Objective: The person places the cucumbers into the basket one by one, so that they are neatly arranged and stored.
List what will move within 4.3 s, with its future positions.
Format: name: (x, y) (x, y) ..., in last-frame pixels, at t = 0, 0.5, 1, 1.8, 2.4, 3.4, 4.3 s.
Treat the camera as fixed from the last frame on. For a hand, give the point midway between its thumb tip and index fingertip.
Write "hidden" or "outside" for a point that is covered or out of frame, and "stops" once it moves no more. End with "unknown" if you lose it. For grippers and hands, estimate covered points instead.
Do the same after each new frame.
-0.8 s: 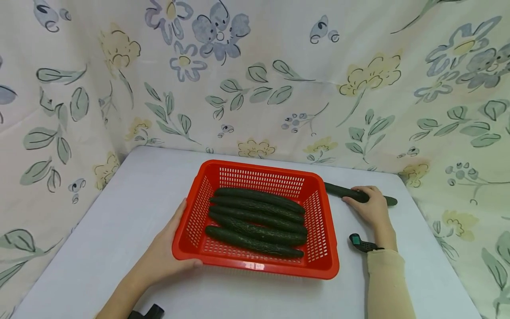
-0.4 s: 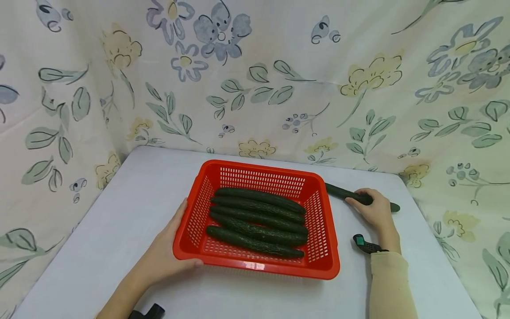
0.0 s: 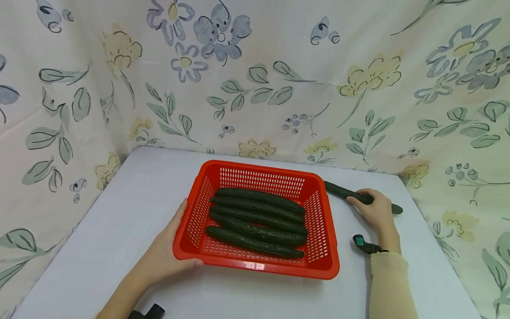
dark green cucumber: (361, 198) (364, 186) (353, 172) (312, 171) (268, 176) (260, 188) (259, 189)
right hand: (354, 195) (362, 185) (353, 173) (307, 173) (261, 177) (253, 188) (267, 182)

